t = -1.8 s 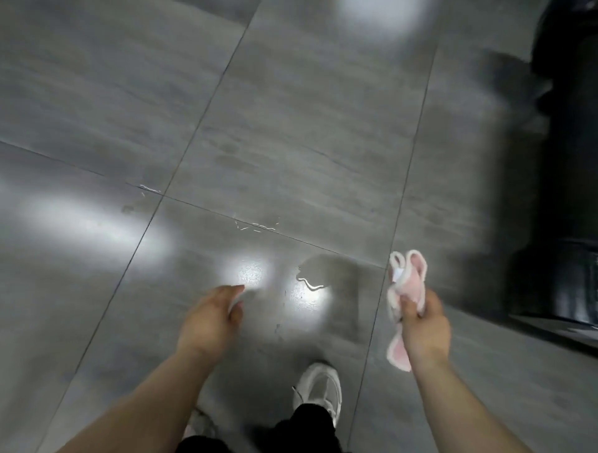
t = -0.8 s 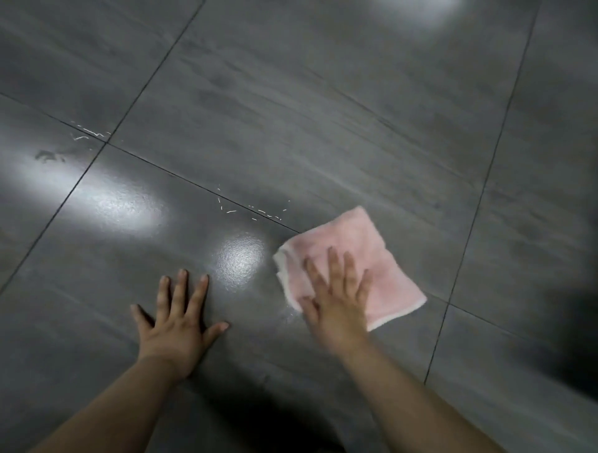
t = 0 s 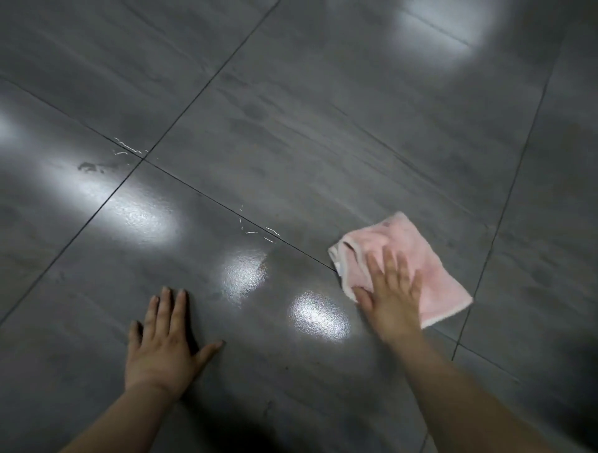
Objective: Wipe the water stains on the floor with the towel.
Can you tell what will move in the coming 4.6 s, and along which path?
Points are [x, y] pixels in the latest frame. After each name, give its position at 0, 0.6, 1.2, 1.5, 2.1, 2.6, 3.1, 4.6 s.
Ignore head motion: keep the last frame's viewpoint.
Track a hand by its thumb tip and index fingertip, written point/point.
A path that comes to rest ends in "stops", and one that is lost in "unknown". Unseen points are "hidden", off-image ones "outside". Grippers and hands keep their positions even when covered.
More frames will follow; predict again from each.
pink towel with white trim: [400, 271] [386, 310] [367, 325] [324, 247] [298, 214] [299, 190] [257, 201] [223, 158]
left hand: [223, 339]/[180, 285] [209, 332]/[180, 292] [210, 331]/[175, 281] [197, 329]/[159, 283] [174, 312]/[116, 268] [171, 312]/[112, 268] [169, 315]/[114, 269] [48, 195]/[25, 160]
right hand: [355, 284]/[369, 244] [339, 313]/[354, 280] [319, 331]/[336, 294] [298, 279]/[299, 240] [271, 248]/[273, 213] [263, 218]/[273, 183] [224, 236]/[228, 200] [198, 190]/[221, 147]

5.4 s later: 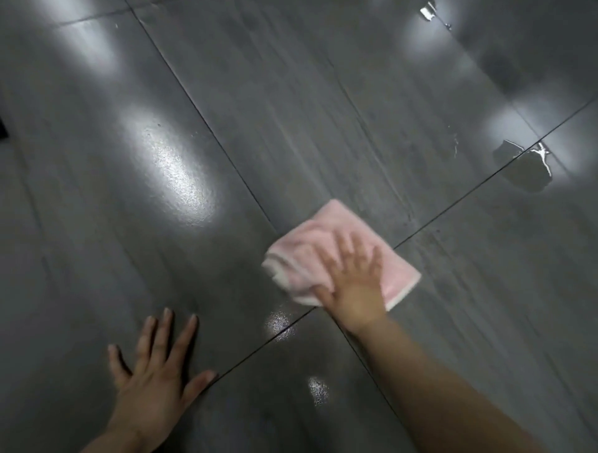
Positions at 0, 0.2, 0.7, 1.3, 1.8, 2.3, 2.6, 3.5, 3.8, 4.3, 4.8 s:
pink towel with white trim: [340, 257] [359, 309] [378, 273] [264, 264] [321, 287] [386, 294] [318, 312] [265, 320] [431, 335] [423, 329] [419, 338]
left hand: [212, 348]/[195, 321] [212, 350]/[195, 328] [164, 343]/[124, 290] [164, 337]/[124, 286] [167, 333]/[122, 290] [167, 334]/[122, 290] [167, 338]/[120, 291] [166, 338]/[122, 292] [167, 337]/[125, 291] [194, 345]/[166, 298] [198, 346]/[170, 298]
right hand: [315, 281]/[323, 246] [317, 326]/[330, 281] [335, 276]/[354, 243] [243, 303]/[240, 263] [279, 303]/[296, 267] [346, 284]/[370, 262] [301, 351]/[298, 304] [246, 366]/[247, 315] [390, 333]/[417, 301] [385, 333]/[407, 293] [377, 343]/[402, 302]

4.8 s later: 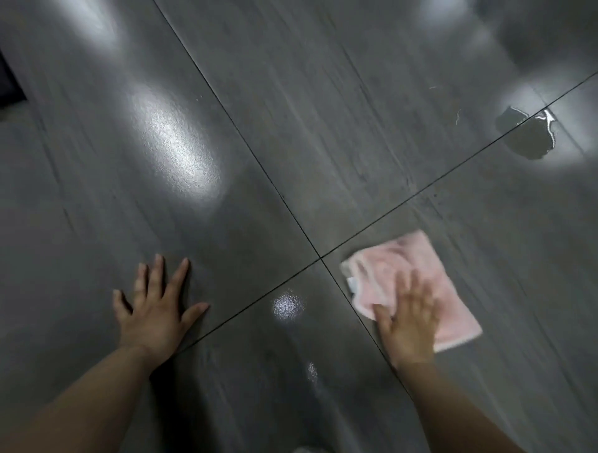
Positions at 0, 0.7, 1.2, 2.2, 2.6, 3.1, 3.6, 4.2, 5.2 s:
pink towel with white trim: [409, 290] [322, 229] [332, 171] [384, 279] [322, 297] [388, 279] [564, 364] hidden outside
left hand: [206, 293]/[180, 251] [155, 289]/[73, 250] [145, 286]/[65, 249] [209, 313]/[206, 282] [238, 293]/[222, 245] [238, 306]/[228, 273] [194, 448]/[203, 387] unknown
right hand: [370, 294]/[396, 260] [286, 256]/[299, 225] [294, 180]/[320, 153] [353, 298]/[364, 263] [288, 331]/[306, 280] [374, 288]/[372, 273] outside/[582, 354] unknown

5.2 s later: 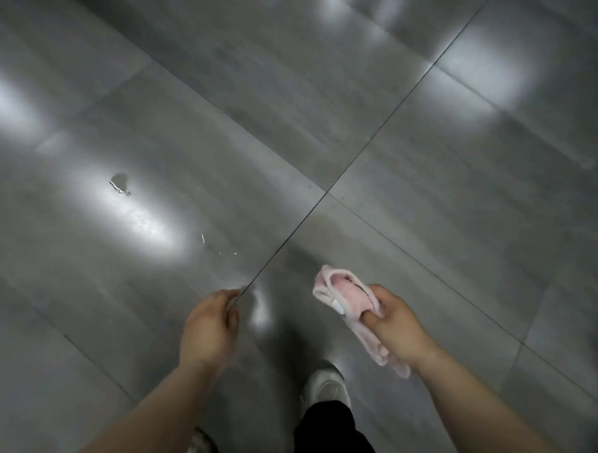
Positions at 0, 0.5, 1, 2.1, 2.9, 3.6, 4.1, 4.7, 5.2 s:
pink towel with white trim: [355, 306] [328, 288] [335, 216] [314, 197] [207, 228] [257, 192] [265, 210] [312, 227] [263, 256]
left hand: [231, 302]/[234, 291] [241, 289]/[230, 274] [237, 284]/[221, 278] [228, 286]/[175, 269] [191, 303]/[139, 285] [192, 300]/[137, 286] [196, 301]/[139, 286] [227, 302]/[193, 297] [217, 300]/[197, 299]
right hand: [357, 311]/[347, 301] [310, 291]/[325, 282] [318, 218]/[324, 202] [298, 197]/[308, 182] [198, 242]/[188, 225] [240, 201]/[247, 184] [254, 228]/[253, 209] [303, 238]/[303, 222] [262, 280]/[251, 258]

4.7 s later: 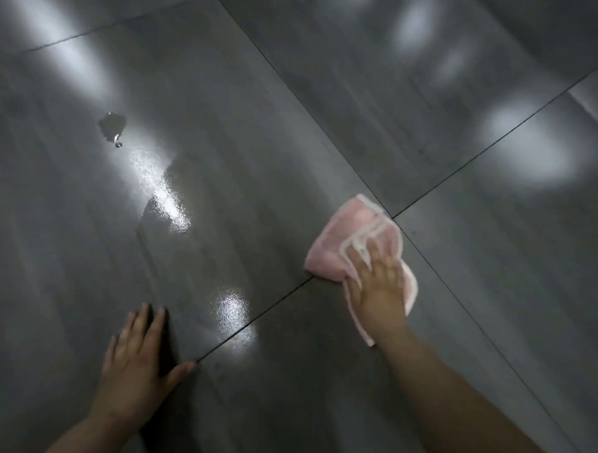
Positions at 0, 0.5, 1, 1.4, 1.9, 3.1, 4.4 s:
pink towel with white trim: [362, 262] [280, 284] [158, 274] [237, 218] [247, 198] [193, 329] [33, 166]
left hand: [204, 351]/[160, 316] [190, 340]/[165, 320] [103, 343]/[43, 291] [103, 343]/[35, 296] [73, 329]/[38, 288] [156, 286]/[150, 262] unknown
right hand: [346, 275]/[349, 250] [268, 323]/[261, 283] [157, 308]/[132, 283] [208, 237]/[213, 205] [211, 208]/[228, 184] [261, 304]/[262, 306] [159, 201]/[179, 180]

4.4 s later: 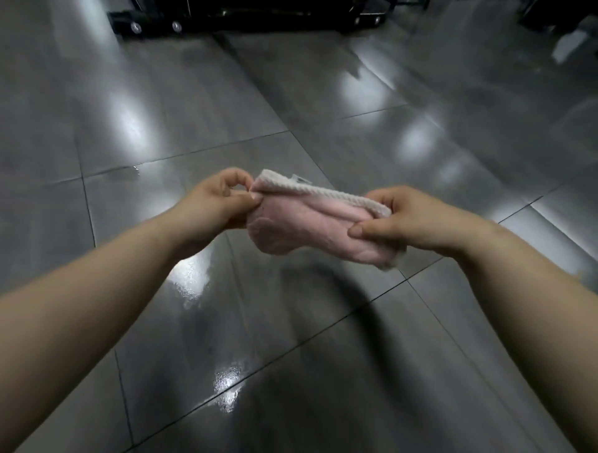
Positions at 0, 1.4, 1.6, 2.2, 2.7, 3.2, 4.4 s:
pink towel with white trim: [320, 219] [318, 269] [247, 246] [188, 218] [250, 284] [291, 310] [300, 256]
left hand: [268, 191]/[256, 189] [174, 277]/[143, 260] [167, 274]/[144, 277] [164, 274]/[146, 279] [169, 279]/[143, 260] [252, 315]/[229, 318] [223, 254]/[214, 254]
right hand: [345, 232]/[348, 227] [291, 262]/[304, 253] [218, 251]/[228, 235] [165, 227]/[166, 210] [229, 299]/[228, 273] [272, 332]/[268, 294] [301, 247]/[300, 241]

